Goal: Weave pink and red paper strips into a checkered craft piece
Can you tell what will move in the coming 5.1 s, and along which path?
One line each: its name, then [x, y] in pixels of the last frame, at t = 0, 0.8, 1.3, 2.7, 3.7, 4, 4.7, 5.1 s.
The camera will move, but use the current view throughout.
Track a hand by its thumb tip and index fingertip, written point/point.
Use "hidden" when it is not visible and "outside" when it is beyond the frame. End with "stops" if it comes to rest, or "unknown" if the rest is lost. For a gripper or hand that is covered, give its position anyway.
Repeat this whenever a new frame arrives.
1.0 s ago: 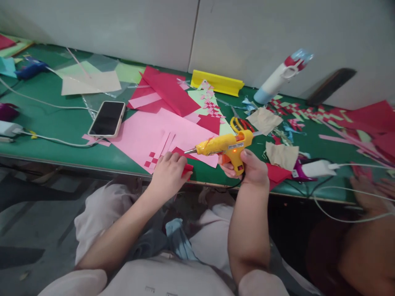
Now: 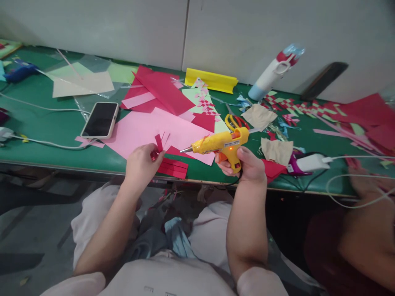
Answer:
yellow hot glue gun: [224, 144] [225, 144] [225, 142] [195, 149] [177, 149] [176, 149] [177, 150] [181, 148]
left hand: [162, 152]/[157, 157] [161, 176]/[158, 168] [180, 170]/[180, 164] [153, 153]/[149, 160] [150, 154]/[147, 158] stops
right hand: [241, 149]/[225, 162] [241, 150]/[229, 164] [241, 149]/[226, 162] [201, 149]/[197, 160] [181, 153]/[188, 164] [181, 153]/[188, 164] [181, 152]/[183, 164] [185, 149]/[188, 162]

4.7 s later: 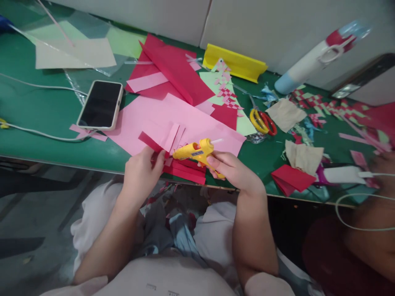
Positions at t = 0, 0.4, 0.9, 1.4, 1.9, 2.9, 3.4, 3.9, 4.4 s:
yellow hot glue gun: [198, 152] [204, 151] [212, 147] [201, 149] [201, 150] [217, 146] [217, 145] [225, 144] [254, 128]
left hand: [162, 153]/[158, 157] [162, 153]/[159, 158] [161, 153]/[158, 158] [161, 153]/[158, 159] [161, 153]/[158, 158] [162, 154]/[157, 162] [164, 156]/[157, 164] stops
right hand: [206, 156]/[204, 169] [213, 155]/[211, 167] [223, 152]/[210, 160] [210, 154]/[203, 164] [211, 155]/[205, 166] [230, 151]/[213, 160] [229, 151]/[213, 160] [237, 150]/[222, 160] [265, 138]/[238, 148]

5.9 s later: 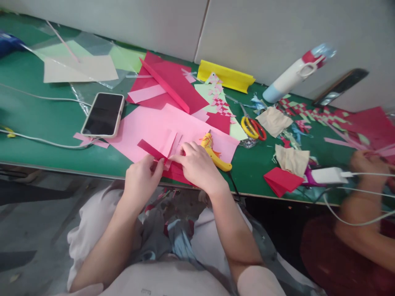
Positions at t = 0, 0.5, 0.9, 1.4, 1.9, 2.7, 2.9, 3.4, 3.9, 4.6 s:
left hand: [161, 160]/[156, 170] [166, 164]/[161, 167] [162, 167]/[167, 163] [165, 172]/[169, 163] [166, 173]/[170, 163] [165, 173]/[169, 165] [166, 172]/[170, 162] [167, 172]/[171, 161] [167, 173]/[170, 160] [164, 172]/[169, 165]
right hand: [182, 160]/[171, 159] [192, 153]/[178, 151] [204, 151]/[187, 151] [206, 153]/[189, 155] [196, 155]/[193, 159] [187, 162]/[193, 168] [187, 163]/[192, 168] [184, 161]/[188, 165] [182, 162]/[186, 163] [179, 160]/[183, 162]

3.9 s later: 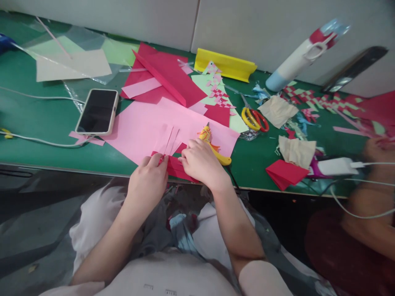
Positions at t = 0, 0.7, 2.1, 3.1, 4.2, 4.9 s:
left hand: [164, 169]/[167, 156] [160, 168]/[166, 161] [160, 171]/[167, 162] [161, 172]/[167, 162] [160, 176]/[166, 162] [163, 178]/[165, 161]
right hand: [180, 157]/[184, 158] [176, 156]/[180, 157] [171, 154]/[176, 158] stops

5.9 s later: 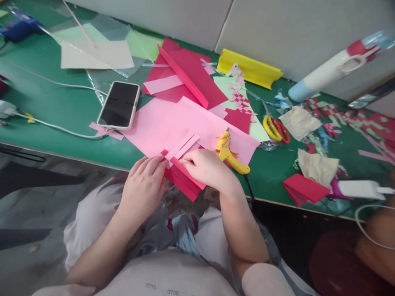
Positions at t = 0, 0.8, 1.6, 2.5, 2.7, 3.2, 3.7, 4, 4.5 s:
left hand: [164, 175]/[169, 163] [165, 173]/[172, 161] [163, 178]/[175, 166] [163, 196]/[179, 189] [164, 198]/[181, 192] [179, 194]/[182, 183] [181, 191]/[187, 188] [179, 196]/[186, 195] [165, 217]/[165, 221]
right hand: [184, 160]/[186, 171] [190, 169]/[179, 162] [193, 164]/[178, 163] stops

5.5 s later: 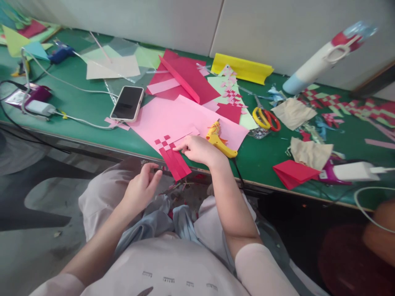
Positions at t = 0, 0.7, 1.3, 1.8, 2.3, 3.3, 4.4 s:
left hand: [163, 173]/[160, 172] [162, 186]/[170, 183] [161, 157]/[169, 151] [165, 161]/[176, 153] [167, 157]/[173, 143] [161, 162]/[173, 154] [161, 162]/[172, 154]
right hand: [186, 151]/[173, 149] [187, 153]/[177, 150] [187, 167]/[183, 158] [186, 137]/[184, 142] [173, 138]/[176, 135] [173, 141]/[177, 144] [175, 137]/[179, 141]

